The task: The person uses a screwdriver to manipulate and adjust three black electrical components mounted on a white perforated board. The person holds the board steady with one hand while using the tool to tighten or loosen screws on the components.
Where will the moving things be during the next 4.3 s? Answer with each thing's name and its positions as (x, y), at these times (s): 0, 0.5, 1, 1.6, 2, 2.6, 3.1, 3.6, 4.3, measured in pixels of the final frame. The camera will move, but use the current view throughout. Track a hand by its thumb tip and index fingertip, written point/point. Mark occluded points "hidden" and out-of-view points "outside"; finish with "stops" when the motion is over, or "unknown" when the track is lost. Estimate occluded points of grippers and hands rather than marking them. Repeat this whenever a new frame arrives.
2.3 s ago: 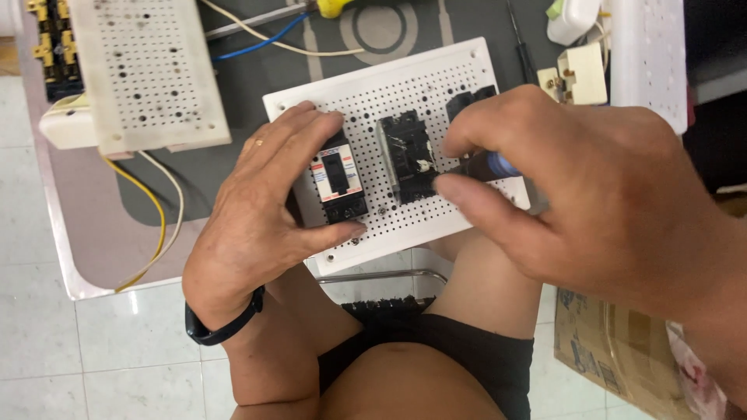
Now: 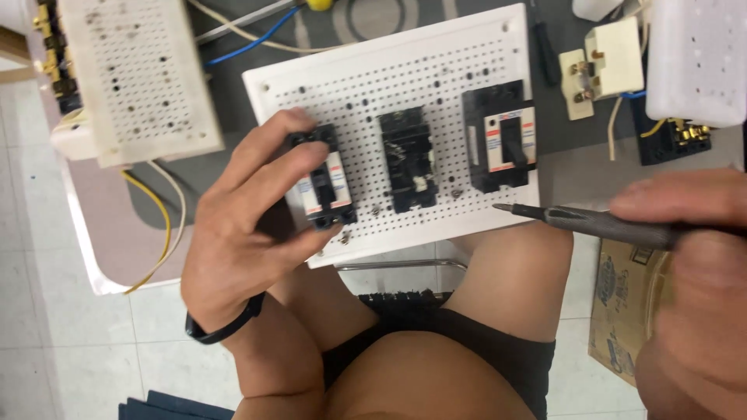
black precision screwdriver with blue band: (607, 225) (564, 210) (540, 204) (520, 191) (526, 195) (483, 192) (488, 187) (487, 197) (521, 187)
small metal screw: (456, 195) (456, 195) (456, 195) (456, 195) (441, 197) (434, 198) (436, 196) (429, 201) (435, 197)
left hand: (339, 213)/(320, 150) (333, 221)/(318, 139) (330, 221)/(317, 138) (326, 224)/(314, 139) (323, 226)/(313, 140) stops
right hand: (739, 257)/(736, 260) (580, 193)/(575, 173) (545, 182)/(540, 170) (519, 165)/(519, 155) (503, 151)/(463, 138) (491, 179)/(457, 127) (460, 177)/(486, 125) (451, 209)/(439, 141) (459, 196)/(482, 114)

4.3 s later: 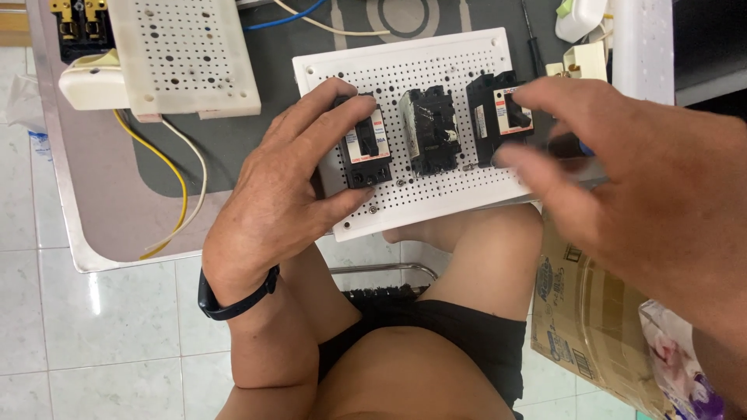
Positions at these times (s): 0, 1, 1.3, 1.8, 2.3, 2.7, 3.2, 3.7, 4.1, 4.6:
black precision screwdriver with blue band: (558, 147) (586, 191) (559, 184) (549, 182) (551, 184) (545, 193) (548, 193) (530, 181) (506, 153) (498, 155)
small metal screw: (467, 167) (460, 163) (436, 163) (437, 167) (435, 168) (433, 168) stops
right hand: (502, 158)/(526, 89) (578, 195)/(583, 138) (559, 187)/(584, 145) (560, 179)/(594, 142) (560, 181)/(592, 144) (557, 198)/(583, 161) (560, 190)/(592, 162) (547, 172)/(554, 145) (474, 143)/(479, 104) (474, 165)/(468, 94)

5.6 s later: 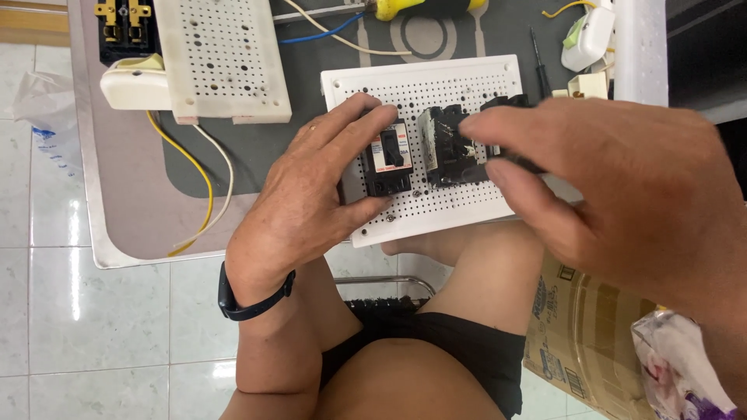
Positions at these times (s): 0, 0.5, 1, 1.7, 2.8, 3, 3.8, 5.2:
black precision screwdriver with blue band: (514, 163) (515, 165) (516, 167) (517, 161) (499, 169) (463, 173) (484, 173) (511, 123)
right hand: (500, 160)/(474, 128) (505, 183)/(454, 171) (472, 166)/(482, 144) (482, 161)/(486, 110) (461, 181)/(476, 126) (469, 183)/(491, 200) (461, 202)/(445, 135) (500, 138)/(516, 125)

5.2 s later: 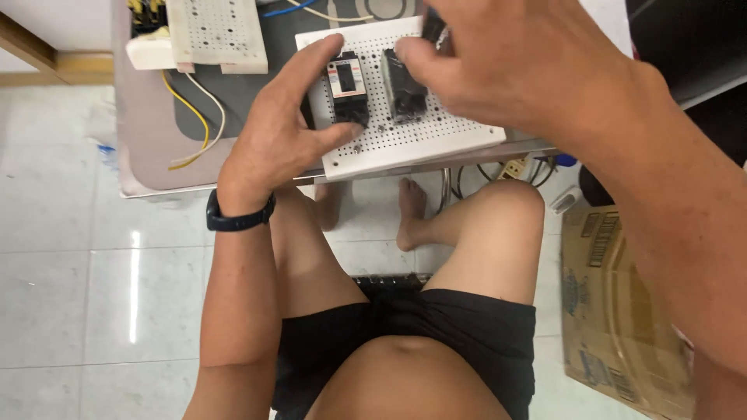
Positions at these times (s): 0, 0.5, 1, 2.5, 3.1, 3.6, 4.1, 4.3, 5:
black precision screwdriver with blue band: (432, 29) (426, 28) hidden (408, 76) (423, 79) hidden hidden hidden hidden
left hand: (351, 130)/(340, 41) (366, 134)/(352, 49) (371, 138)/(343, 43) (364, 143)/(332, 58) (364, 143)/(330, 57) (363, 143)/(328, 58) (363, 140)/(329, 53) (362, 134)/(334, 48) (358, 139)/(329, 50)
right hand: (425, 44)/(437, 31) (406, 33)/(415, 19) (418, 49)/(382, 12) (417, 81)/(368, 52) (426, 89)/(454, 54) (418, 55)/(405, 57) (391, 42)/(399, 47) (386, 68)/(336, 38) (390, 56)/(365, 52)

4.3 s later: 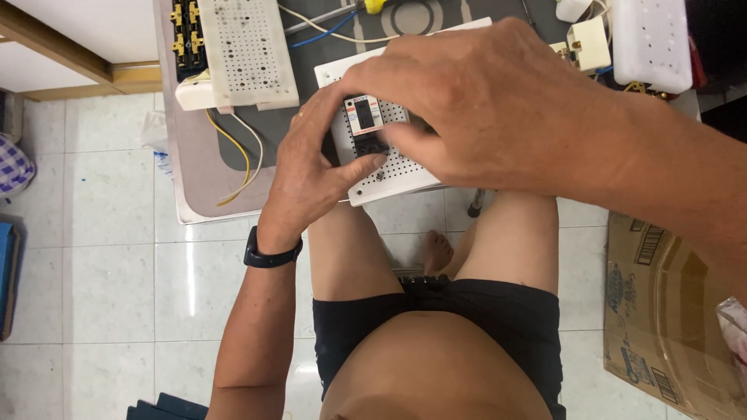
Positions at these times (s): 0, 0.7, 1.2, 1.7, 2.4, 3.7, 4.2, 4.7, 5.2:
black precision screwdriver with blue band: hidden hidden hidden (430, 101) hidden (462, 86) (451, 92) (454, 93) (455, 82)
right hand: (403, 111)/(355, 88) (406, 102)/(382, 99) (419, 116)/(359, 93) (432, 99)/(390, 74) (438, 88)/(384, 29) (431, 88)/(410, 31) (448, 92)/(414, 40) (447, 98)/(414, 34) (438, 89)/(413, 46)

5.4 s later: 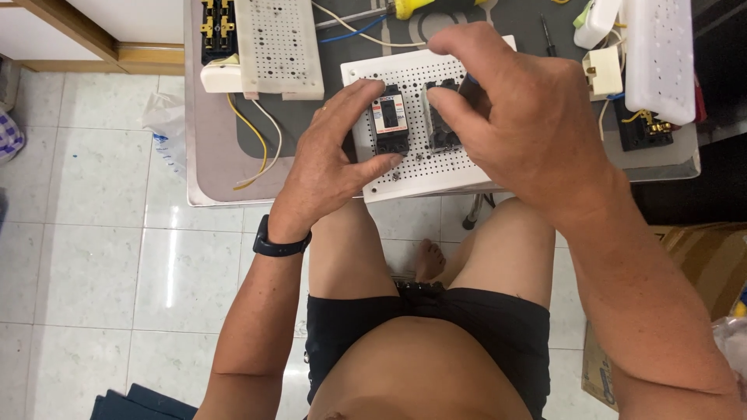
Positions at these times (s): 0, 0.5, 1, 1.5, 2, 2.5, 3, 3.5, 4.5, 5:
black precision screwdriver with blue band: (469, 93) (489, 135) (467, 137) (459, 135) (443, 131) (434, 139) (443, 132) (437, 138) (449, 130) (441, 139)
right hand: (439, 91)/(441, 46) (472, 112)/(483, 82) (455, 118)/(460, 87) (459, 125)/(438, 89) (421, 112)/(417, 94) (443, 130)/(395, 94) (427, 120)/(424, 95) (444, 126)/(417, 101) (427, 116)/(435, 112) (446, 134)/(408, 99)

